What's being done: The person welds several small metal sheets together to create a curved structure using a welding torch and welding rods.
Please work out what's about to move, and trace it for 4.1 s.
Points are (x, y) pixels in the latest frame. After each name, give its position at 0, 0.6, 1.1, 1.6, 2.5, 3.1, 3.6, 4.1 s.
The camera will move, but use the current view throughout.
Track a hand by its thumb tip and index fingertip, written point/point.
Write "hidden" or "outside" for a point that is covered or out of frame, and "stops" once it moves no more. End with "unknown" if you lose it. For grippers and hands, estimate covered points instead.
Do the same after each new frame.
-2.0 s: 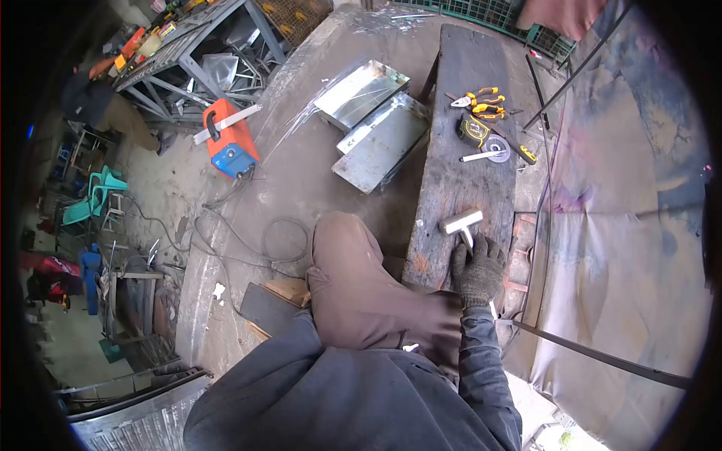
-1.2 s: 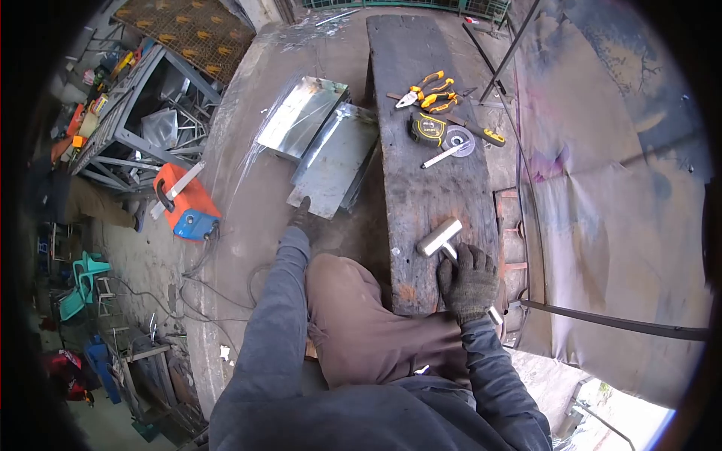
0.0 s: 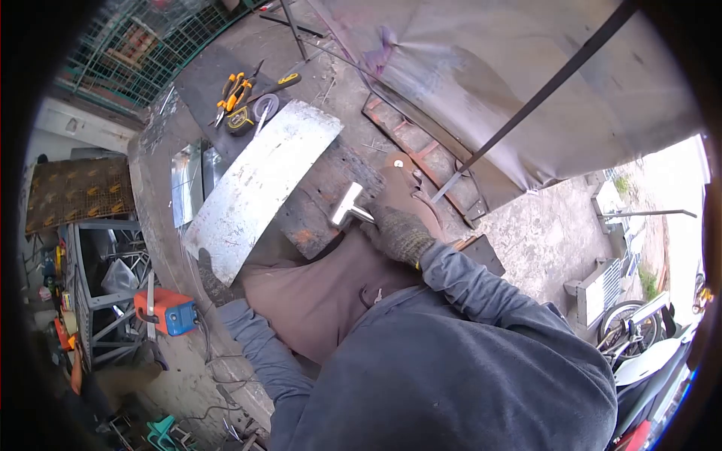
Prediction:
silver metal hammer: (363, 215) (476, 214) (331, 92) (212, 71) (199, 89) stops
flat rectangular metal sheet: (262, 186) (310, 159) (289, 168) (270, 175) (294, 170) (313, 162) (305, 156) (259, 197)
left hand: (200, 252)/(205, 240) (267, 219)/(241, 213) (305, 178)/(289, 168) (299, 171)/(285, 165) (301, 177)/(287, 169) (243, 243)/(236, 237) (250, 237)/(234, 235) (270, 354)/(259, 359)
right hand: (368, 228)/(371, 212) (466, 209)/(469, 218) (316, 134)/(324, 137) (199, 93)/(207, 97) (354, 182)/(353, 175) (386, 117)/(390, 110) (380, 132)/(383, 120) (292, 221)/(286, 197)

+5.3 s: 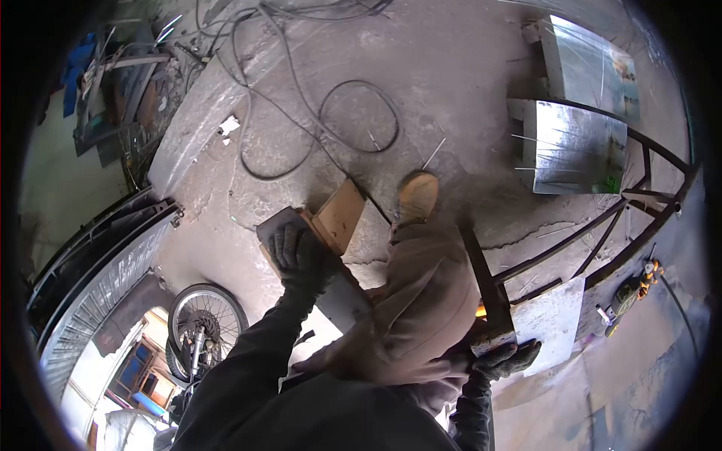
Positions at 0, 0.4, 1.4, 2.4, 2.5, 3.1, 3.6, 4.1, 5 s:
low wooden bench with black top: (333, 291) (330, 291) (280, 259) stops
left hand: (331, 253)/(307, 230) (330, 253)/(309, 232) (235, 267)/(257, 241) (107, 360)/(150, 365) (157, 398)/(203, 405) (92, 303)/(111, 293) (74, 222)/(88, 227) (92, 201)/(105, 212) unknown
right hand: (514, 346)/(536, 342) (513, 347)/(534, 340) (670, 320)/(652, 309) unknown

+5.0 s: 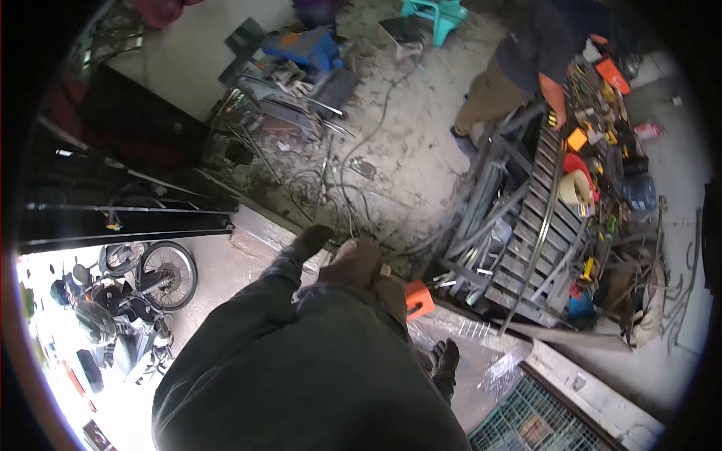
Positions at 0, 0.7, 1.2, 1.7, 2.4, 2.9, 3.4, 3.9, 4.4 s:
black welding electrode holder with rod: hidden hidden (402, 23) (406, 27) (401, 40) (386, 65) (387, 135) (433, 151) (411, 183)
left hand: (327, 237)/(331, 236) (324, 129)/(325, 132) (373, 78)/(373, 81) (379, 71)/(380, 77) (406, 77)/(408, 85) (406, 87)/(409, 93) (384, 143)/(387, 141) (456, 207)/(456, 203) (415, 200)/(418, 206)
right hand: (449, 341)/(444, 340) (484, 180)/(482, 183) (436, 45)/(435, 46) (416, 34)/(417, 36) (410, 48)/(410, 44) (398, 69)/(395, 69) (397, 105)/(390, 112) (349, 111)/(346, 115) (344, 131)/(343, 132)

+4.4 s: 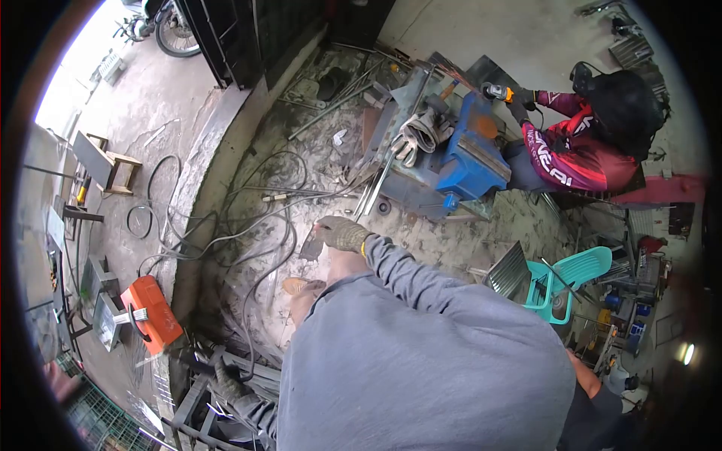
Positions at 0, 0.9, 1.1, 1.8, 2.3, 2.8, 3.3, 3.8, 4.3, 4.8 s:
black welding electrode holder with rod: (205, 370) (206, 240) (210, 236) (213, 263) (211, 304) (240, 328) (189, 305) (136, 293) (96, 272) (61, 246)
welding ground clamp with cable: hidden (365, 185) (362, 182) (354, 193) (252, 148) (141, 71) (70, 127) (52, 186) (56, 205) (69, 236)
left hand: (213, 357)/(211, 357) (239, 331)/(242, 339) (242, 334)/(248, 342) (257, 338)/(260, 344) (265, 329)/(272, 337) (270, 319)/(282, 324) (205, 290)/(213, 295) (151, 281)/(157, 286) (108, 264)/(114, 270) (57, 233)/(61, 239)
right hand: (316, 232)/(319, 229) (350, 183)/(352, 199) (352, 182)/(352, 192) (335, 210)/(338, 208) (247, 169)/(250, 169) (146, 81)/(132, 95) (72, 144)/(73, 144) (58, 205)/(63, 200) (62, 216)/(65, 217) (75, 241)/(81, 238)

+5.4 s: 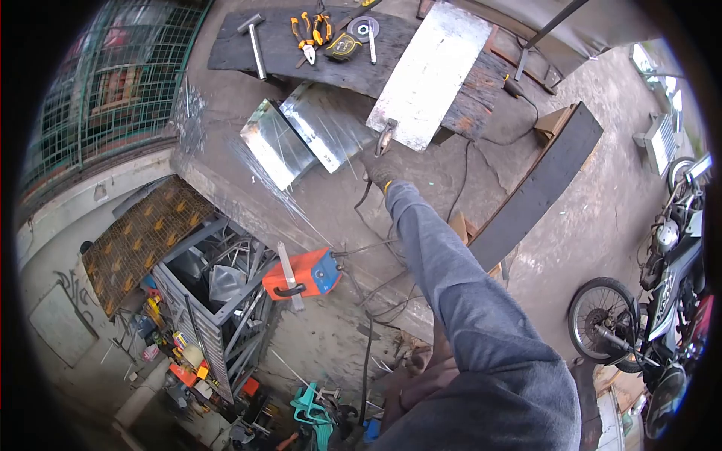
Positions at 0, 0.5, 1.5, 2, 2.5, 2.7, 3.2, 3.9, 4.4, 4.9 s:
black welding electrode holder with rod: (345, 419) (337, 416) (278, 297) (176, 108) (352, 33) (309, 38) hidden outside (443, 102) (440, 69)
low wooden bench with black top: (537, 189) (537, 189) (537, 189) (537, 189) (537, 189) (537, 189) (537, 189) (537, 189) (537, 189) (567, 178)
left hand: (350, 416)/(345, 414) (356, 426)/(348, 421) (285, 349)/(292, 331) (175, 178)/(200, 174) (311, 153)/(317, 130) (321, 88)/(332, 95) unknown
right hand: (363, 153)/(374, 157) (407, 209)/(420, 200) (510, 320)/(507, 320) (545, 273)/(546, 261) (489, 138)/(495, 126) (500, 41)/(504, 46) outside/(552, 4) (522, 8)/(523, 37) (542, 37)/(532, 43) (590, 177)/(576, 189)

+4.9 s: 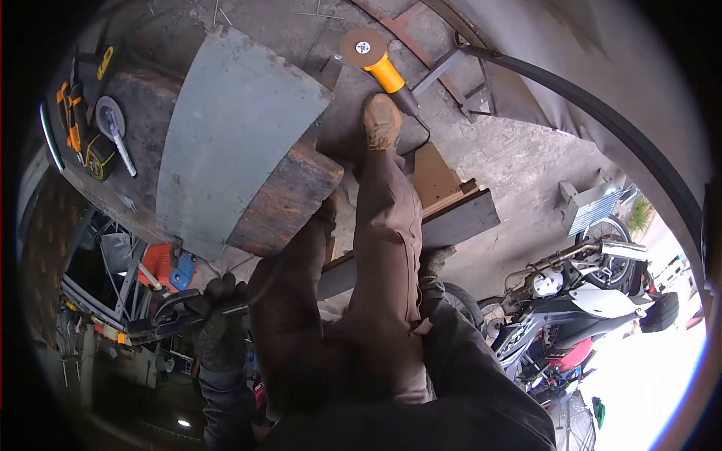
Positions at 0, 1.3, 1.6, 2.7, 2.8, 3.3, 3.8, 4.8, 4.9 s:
flat rectangular metal sheet: (231, 135) (231, 135) (231, 135) (231, 135) (231, 135) (231, 135) (216, 133) (219, 120) (219, 119)
black welding electrode holder with rod: (175, 320) (171, 266) (164, 293) (261, 325) (263, 324) (202, 312) (327, 353) (305, 314) (294, 317)
low wooden bench with black top: (426, 235) (493, 236) (507, 223) (301, 340) (301, 340) hidden hidden hidden hidden
left hand: (218, 322)/(203, 298) (212, 258)/(218, 232) (188, 273)/(193, 266) (307, 349)/(302, 308) (307, 348)/(301, 307) (251, 348)/(244, 315) (264, 252)/(234, 242) (282, 225)/(229, 195) (282, 223)/(230, 194)
right hand: (454, 250)/(437, 242) (396, 350)/(401, 335) (418, 309)/(424, 292) (491, 218)/(492, 208) (461, 240)/(465, 223) (262, 314)/(242, 296) (349, 354)/(352, 315) (336, 329)/(339, 293) (336, 330)/(332, 296)

